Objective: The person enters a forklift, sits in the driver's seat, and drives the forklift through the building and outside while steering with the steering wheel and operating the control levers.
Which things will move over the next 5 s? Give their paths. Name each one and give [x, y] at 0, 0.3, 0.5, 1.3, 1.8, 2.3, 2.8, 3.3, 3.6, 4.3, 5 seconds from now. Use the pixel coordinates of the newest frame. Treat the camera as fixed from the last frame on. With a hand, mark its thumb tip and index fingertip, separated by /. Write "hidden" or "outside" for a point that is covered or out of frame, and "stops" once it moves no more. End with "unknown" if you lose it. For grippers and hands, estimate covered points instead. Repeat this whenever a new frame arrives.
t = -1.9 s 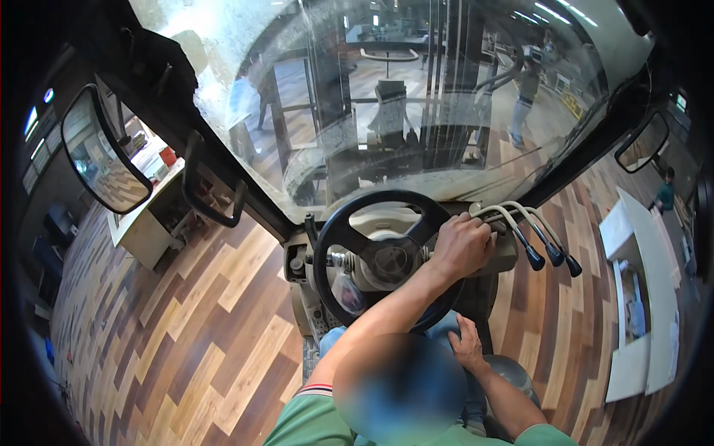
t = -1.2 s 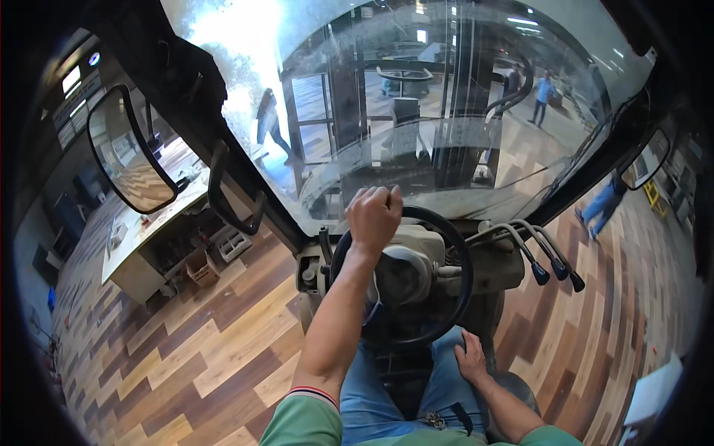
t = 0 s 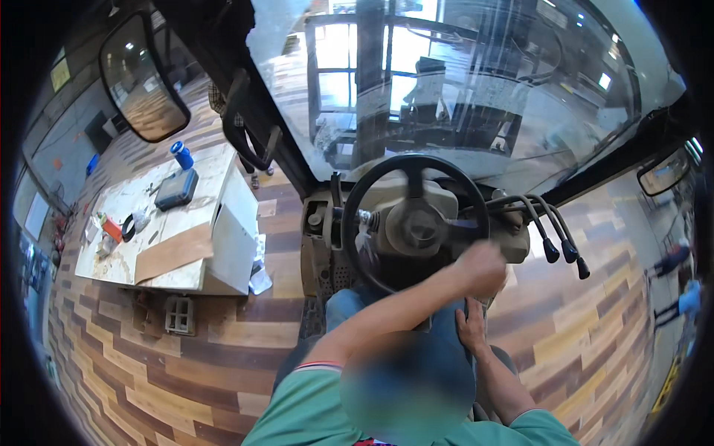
black steering wheel with spinner knob: [417, 227] [418, 238] [438, 225] [463, 219] [458, 206] [439, 208] [470, 219] [510, 217] [561, 219] [506, 173] [495, 192]
short control lever with black knob: [551, 251] [551, 251] [551, 251] [551, 251] [551, 251] [547, 247] [555, 241] [563, 238] stops
long control lever with black knob: [582, 268] [582, 268] [582, 268] [582, 268] [582, 268] [582, 268] [582, 268] [593, 265] [592, 277] [594, 253] [593, 250]
left hand: [494, 282]/[486, 279] [382, 253]/[358, 258] [437, 144]/[415, 156] [523, 283]/[512, 283] [413, 208]/[402, 222] [391, 207]/[381, 224] [420, 203]/[407, 224] [514, 136]/[500, 149] [585, 190]/[575, 196] [564, 189]/[556, 191] [474, 125]/[461, 137]
right hand: [461, 312]/[469, 297] [466, 321]/[475, 306] [475, 310]/[485, 295] [489, 306]/[497, 293] [560, 243]/[560, 237] [543, 228]/[547, 225] [566, 229]/[570, 233] [607, 236]/[607, 240] [607, 263]/[606, 272] [595, 236]/[596, 248] [592, 236]/[592, 243]

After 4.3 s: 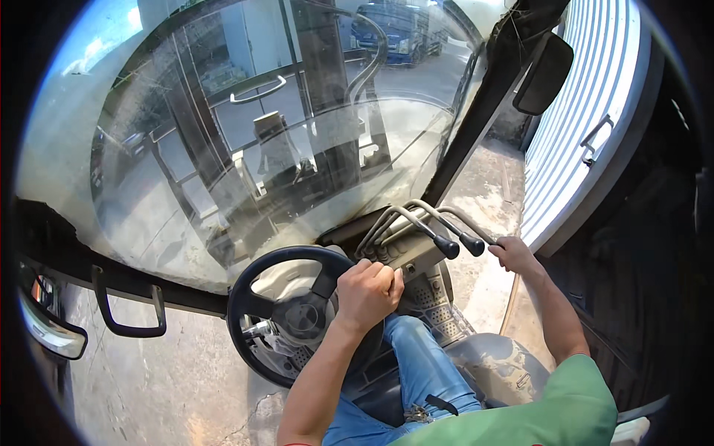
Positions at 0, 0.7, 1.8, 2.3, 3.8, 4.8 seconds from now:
black steering wheel with spinner knob: [305, 317] [315, 327] [294, 360] [293, 365] [258, 403] [256, 408]
short control lever with black knob: [446, 246] [446, 246] [445, 287] hidden hidden hidden
long control lever with black knob: [502, 248] [499, 249] [490, 295] [429, 232] [413, 240] [423, 233]
left hand: [399, 272]/[385, 287] [247, 277]/[244, 297] [227, 316]/[224, 334] [340, 414]/[332, 429] [234, 422]/[236, 435] [196, 367]/[197, 381]
right hand: [488, 250]/[497, 261] [486, 250]/[491, 253] [431, 304]/[431, 285] [416, 235]/[415, 230] [389, 263]/[391, 253] [395, 262]/[397, 252]

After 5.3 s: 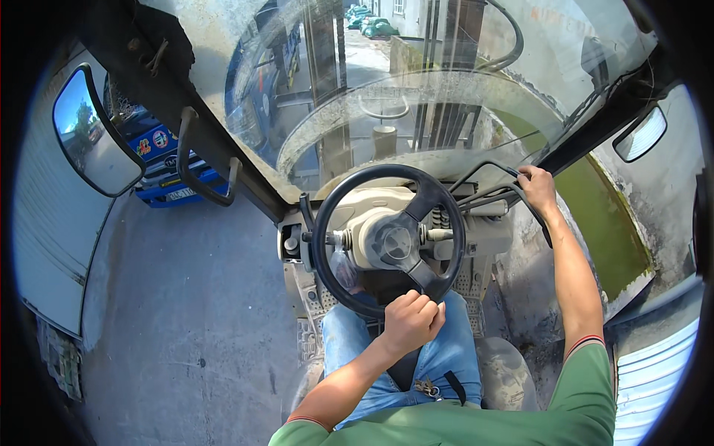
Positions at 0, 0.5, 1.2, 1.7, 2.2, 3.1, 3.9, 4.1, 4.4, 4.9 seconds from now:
black steering wheel with spinner knob: [389, 242] [393, 250] [414, 217] [413, 220] [440, 228] [466, 231] [417, 207] [420, 203] [441, 197] [410, 194]
short control lever with black knob: hidden hidden hidden [534, 227] [550, 232] [562, 227] [536, 215] [531, 219] [537, 230] [526, 219]
long control lever with black knob: [529, 180] [535, 188] [537, 184] [570, 251] stops
left hand: [441, 304]/[426, 318] [337, 196]/[327, 215] [448, 280]/[440, 292] [377, 150]/[369, 170] [379, 218]/[373, 238] [428, 211]/[407, 203] [436, 282]/[419, 285] [376, 203]/[367, 215] [396, 175]/[387, 192] [379, 154]/[367, 167]
right hand: [519, 175]/[519, 169] [533, 183]/[534, 179] [531, 169]/[531, 164] [524, 223]/[528, 211] [541, 229]/[546, 216] [554, 223]/[555, 216] [528, 213]/[532, 200] [523, 216]/[527, 203] [529, 227]/[533, 214] [518, 216]/[522, 205]

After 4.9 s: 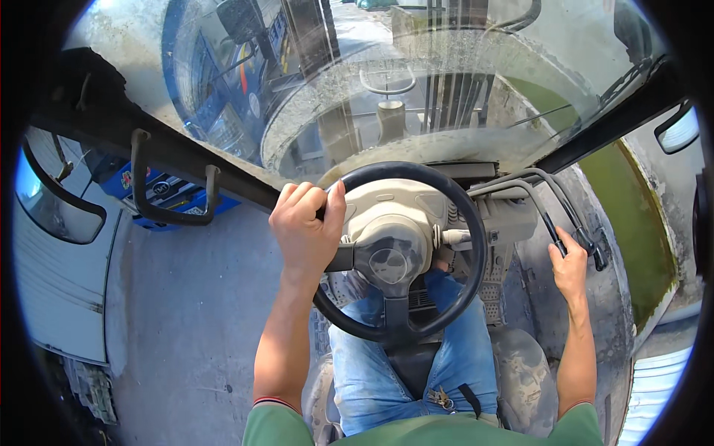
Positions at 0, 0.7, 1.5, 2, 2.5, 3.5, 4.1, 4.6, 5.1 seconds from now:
black steering wheel with spinner knob: [394, 252] [388, 301] [397, 314] [392, 308] [374, 296] [300, 336] [468, 258] [482, 237] [533, 244]
short control lever with black knob: [562, 251] [580, 277] [568, 303] [571, 282] [562, 294] [528, 338] [598, 242] [604, 226] [601, 230]
left hand: [339, 188]/[321, 214] [294, 282]/[290, 298] [303, 251]/[293, 268] [328, 212]/[310, 230] [316, 192]/[300, 212] [250, 246]/[243, 259] [499, 126]/[480, 133] [578, 272]/[573, 272] [570, 290]/[570, 288]
right hand: [552, 246]/[558, 228] [581, 287]/[595, 269] [559, 303]/[572, 278] [564, 289]/[572, 277] [550, 294]/[558, 282] [513, 337]/[524, 320] [590, 231]/[593, 216] [595, 218]/[598, 204] [595, 222]/[597, 213]

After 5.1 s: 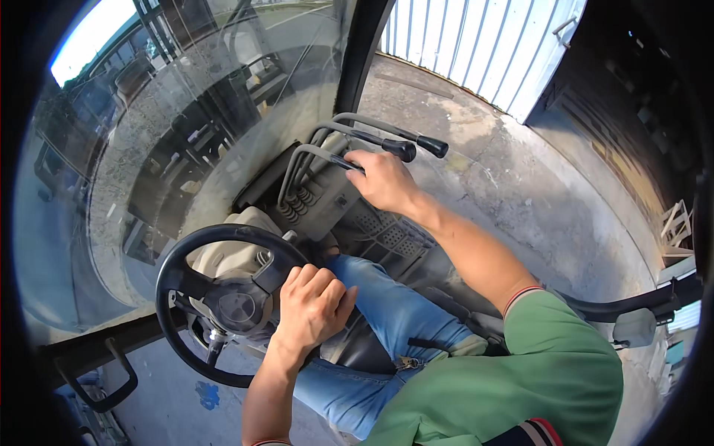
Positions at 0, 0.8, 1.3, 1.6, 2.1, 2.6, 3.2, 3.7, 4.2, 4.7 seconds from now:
black steering wheel with spinner knob: [238, 306] [193, 331] [171, 364] [173, 370] [181, 400] [180, 395] [184, 417] [185, 427] [185, 372] [188, 378]
short control lever with black knob: [366, 173] [343, 158] hidden hidden hidden hidden hidden hidden hidden hidden
long control lever with black knob: [433, 146] [433, 146] [335, 125] [338, 124] [337, 126] [330, 125] [324, 132] [329, 135] [345, 146] [349, 157]
left hand: [348, 290]/[337, 296] [287, 282]/[267, 294] [164, 260]/[158, 277] [135, 390]/[144, 401] [142, 313]/[144, 325] [127, 398]/[138, 405] [139, 421]/[148, 425] [127, 388]/[130, 396] [177, 296]/[178, 311] [204, 325]/[198, 335]
right hand: [349, 173]/[348, 158] [296, 169]/[300, 158] [257, 157]/[260, 151] [256, 160]/[260, 154] [246, 200]/[249, 191] [247, 174]/[250, 172] [240, 197]/[245, 186] [241, 214]/[249, 206] [248, 217]/[253, 203] [251, 232]/[254, 219]

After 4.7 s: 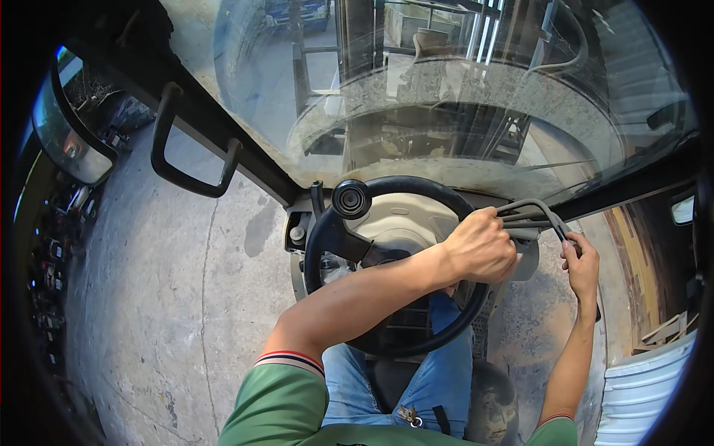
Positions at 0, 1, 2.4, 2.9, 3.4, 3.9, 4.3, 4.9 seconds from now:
black steering wheel with spinner knob: [397, 265] [463, 255] [388, 267] [398, 257] [414, 251] [424, 246] stops
long control lever with black knob: [573, 250] [593, 302] stops
left hand: [512, 258]/[487, 255] [533, 234]/[517, 235] [486, 254]/[470, 253] [498, 244]/[478, 243] [513, 233]/[493, 233] [518, 229]/[499, 228] stops
right hand: [565, 242]/[565, 236] [561, 294]/[563, 284] [471, 294]/[482, 275] [475, 286]/[485, 268] [490, 281]/[493, 259] [493, 282]/[498, 259] unknown

